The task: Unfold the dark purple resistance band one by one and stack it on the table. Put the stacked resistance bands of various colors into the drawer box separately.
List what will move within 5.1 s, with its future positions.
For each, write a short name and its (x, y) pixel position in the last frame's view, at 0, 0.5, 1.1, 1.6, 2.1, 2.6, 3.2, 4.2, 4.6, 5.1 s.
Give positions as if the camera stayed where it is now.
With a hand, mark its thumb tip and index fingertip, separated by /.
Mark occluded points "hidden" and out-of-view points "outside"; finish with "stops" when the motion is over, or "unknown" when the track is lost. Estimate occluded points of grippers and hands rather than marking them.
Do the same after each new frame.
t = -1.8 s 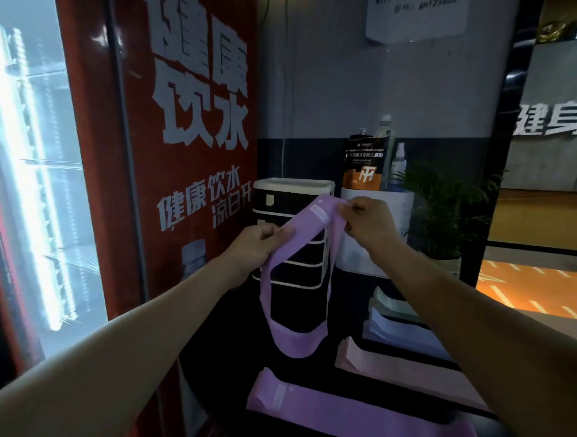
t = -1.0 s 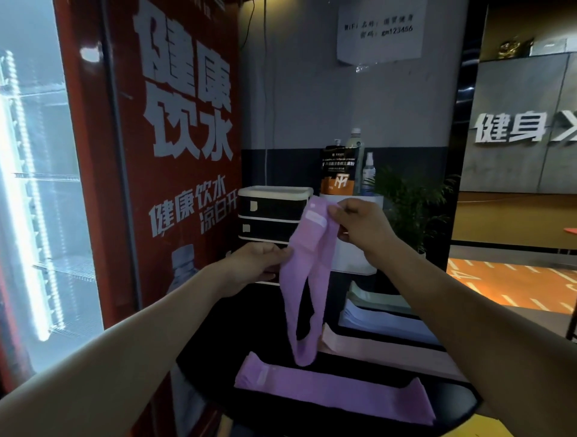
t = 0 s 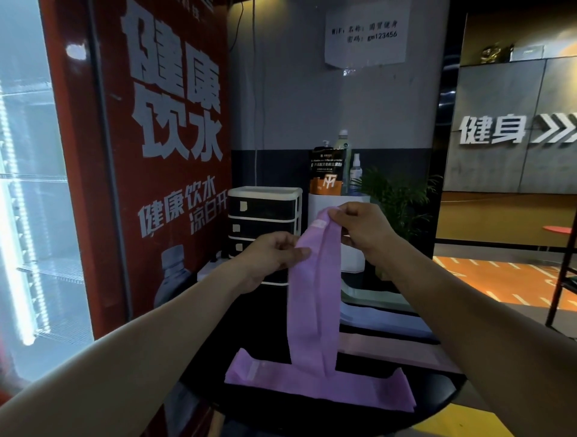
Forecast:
single purple resistance band: (314, 290) (291, 289) (293, 302) (302, 293) (291, 294) (302, 335) (318, 381) (309, 383) (316, 382) (315, 381)
stack of purple resistance bands: (320, 384) (320, 384) (320, 384) (320, 384) (320, 384) (320, 384) (320, 384) (309, 384) (316, 383) (309, 390)
left hand: (310, 251)/(306, 249) (293, 229)/(291, 226) (305, 234)/(305, 237) (290, 230)/(295, 229) (248, 257)/(252, 256) (233, 304)/(236, 301) (238, 358)/(239, 352) (289, 371)/(291, 340) (298, 391)/(306, 360) (296, 343)/(299, 322)
right hand: (330, 210)/(325, 218) (311, 215)/(314, 220) (299, 232)/(288, 236) (301, 271)/(298, 269) (331, 324)/(336, 324) (385, 356)/(390, 355) (405, 377)/(412, 378) (332, 390)/(332, 360) (332, 398)/(330, 363) (321, 346)/(323, 328)

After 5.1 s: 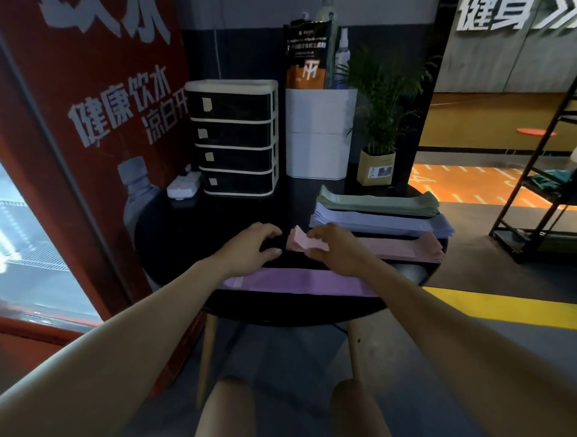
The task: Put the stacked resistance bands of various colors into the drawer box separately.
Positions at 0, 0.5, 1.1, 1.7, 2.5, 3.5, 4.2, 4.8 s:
stack of purple resistance bands: (298, 282) (298, 282) (298, 282) (298, 282) (298, 282) (298, 282) (302, 291) (255, 264)
dark translucent drawer with large sticker: (230, 106) (230, 106) (230, 106) (230, 113) (216, 114) (211, 117) stops
left hand: (280, 248)/(282, 228) (251, 185)/(252, 176) (190, 111)/(194, 111) (205, 113)/(192, 105) (184, 116)/(175, 103) (219, 224)/(222, 219) (229, 280)/(226, 276) (204, 242)/(202, 235)
right hand: (305, 249)/(307, 232) (279, 185)/(283, 177) (253, 119)/(262, 121) (259, 114)/(273, 113) (246, 122)/(265, 118) (275, 246)/(288, 244) (292, 281)/(295, 273) (236, 257)/(245, 252)

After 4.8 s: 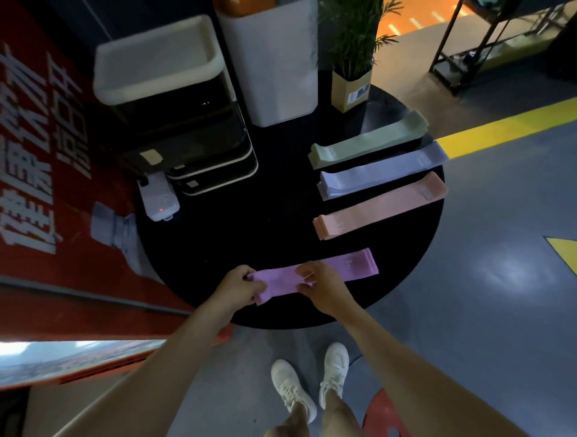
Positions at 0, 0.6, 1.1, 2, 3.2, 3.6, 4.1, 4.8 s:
stack of purple resistance bands: (311, 275) (338, 269) (339, 270) (317, 241) (171, 126) (171, 129) (172, 132) hidden
dark translucent drawer with large sticker: (180, 144) (180, 144) (180, 144) (180, 144) (180, 144) (180, 144) (179, 144) (173, 112)
left hand: (263, 285)/(260, 282) (319, 265)/(323, 260) (311, 279)/(297, 266) (289, 250)/(285, 239) (129, 127)/(121, 116) (131, 124)/(125, 114) (135, 158)/(113, 144) (129, 126)/(116, 112)
right hand: (299, 283)/(299, 270) (348, 269)/(353, 275) (369, 266)/(377, 264) (347, 242)/(351, 236) (203, 111)/(209, 109) (206, 108)/(209, 102) (220, 132)/(237, 111) (219, 103)/(229, 82)

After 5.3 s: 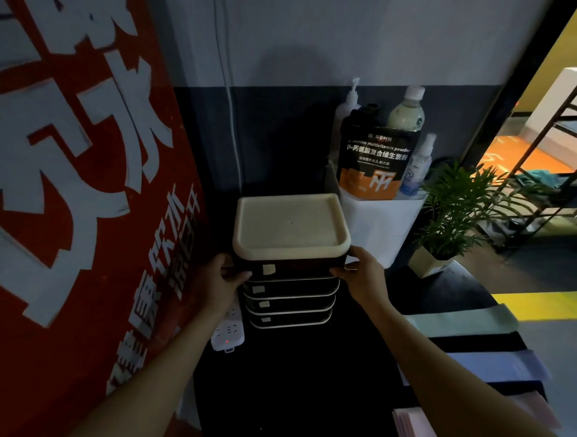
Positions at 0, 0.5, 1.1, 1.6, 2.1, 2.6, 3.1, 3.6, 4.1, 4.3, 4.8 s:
stack of pink resistance bands: (500, 414) (500, 414) (500, 414) (500, 414) (500, 414) (500, 414) (489, 422) (452, 426) (498, 430) (488, 427) (483, 427)
dark translucent drawer with small sticker: (290, 287) (291, 289) (292, 303) (295, 320) stops
left hand: (250, 272)/(237, 260) (248, 293)/(240, 278) (260, 313)/(246, 294) (259, 339)/(244, 320) (290, 381)/(277, 362) (388, 421)/(372, 402) (409, 432)/(394, 424) (371, 421)/(366, 413) (440, 412)/(458, 414) (449, 411)/(453, 406) (443, 429)/(422, 409)
right hand: (331, 270)/(341, 249) (333, 283)/(340, 280) (331, 312)/(341, 296) (335, 340)/(348, 325) (372, 374)/(381, 360) (453, 425)/(455, 412) (473, 427)/(469, 414) (428, 429)/(424, 420) (452, 411)/(455, 423) (481, 414)/(490, 430) (504, 426)/(515, 418)

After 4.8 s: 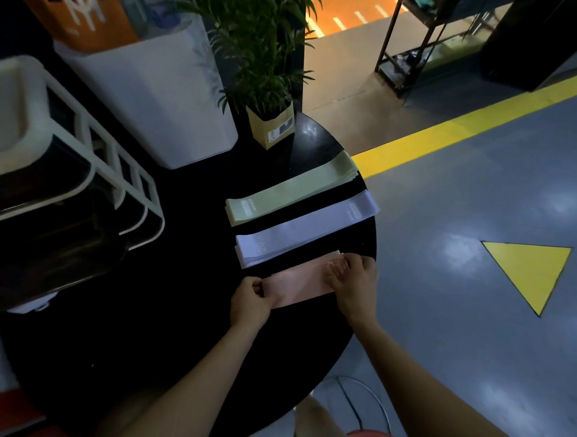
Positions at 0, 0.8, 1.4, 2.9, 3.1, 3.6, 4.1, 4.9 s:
stack of pink resistance bands: (302, 281) (302, 285) (184, 240) (18, 261) (25, 260) (27, 227) hidden hidden
dark translucent drawer with small sticker: (54, 257) (54, 257) (54, 257) (54, 257) (54, 257) (49, 235) (51, 223) (44, 221)
dark translucent drawer with small sticker: hidden hidden hidden hidden hidden hidden (50, 240) (69, 243)
left hand: (277, 293)/(263, 283) (281, 298)/(276, 283) (154, 253)/(140, 236) outside outside outside outside (39, 259)/(8, 239)
right hand: (329, 270)/(342, 259) (323, 280)/(334, 280) (225, 231)/(242, 234) (45, 252)/(57, 224) (72, 266)/(78, 230) (83, 224)/(98, 181) (90, 207)/(104, 171) (113, 229)/(117, 199)

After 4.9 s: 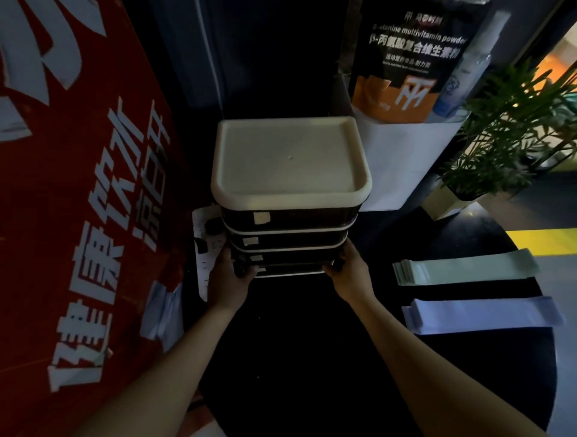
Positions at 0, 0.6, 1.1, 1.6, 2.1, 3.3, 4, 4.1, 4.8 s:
stack of lavender-blue resistance bands: (482, 314) (482, 314) (482, 314) (482, 314) (476, 316) (472, 330) (455, 326) stops
dark translucent drawer with small sticker: (288, 260) (289, 287) stops
left hand: (256, 264)/(234, 238) (250, 306)/(230, 286) (262, 340)/(249, 320) (374, 339)/(362, 318) (423, 318)/(399, 315) (459, 334)/(447, 326) (440, 330)/(410, 314) (442, 329)/(415, 315) (455, 336)/(420, 320)
right hand: (324, 260)/(331, 233) (332, 306)/(343, 289) (351, 326)/(357, 307) (439, 328)/(439, 312) (488, 325)/(481, 312) (448, 319)/(439, 328) (495, 326)/(502, 327) (498, 324)/(507, 315) (487, 332)/(495, 336)

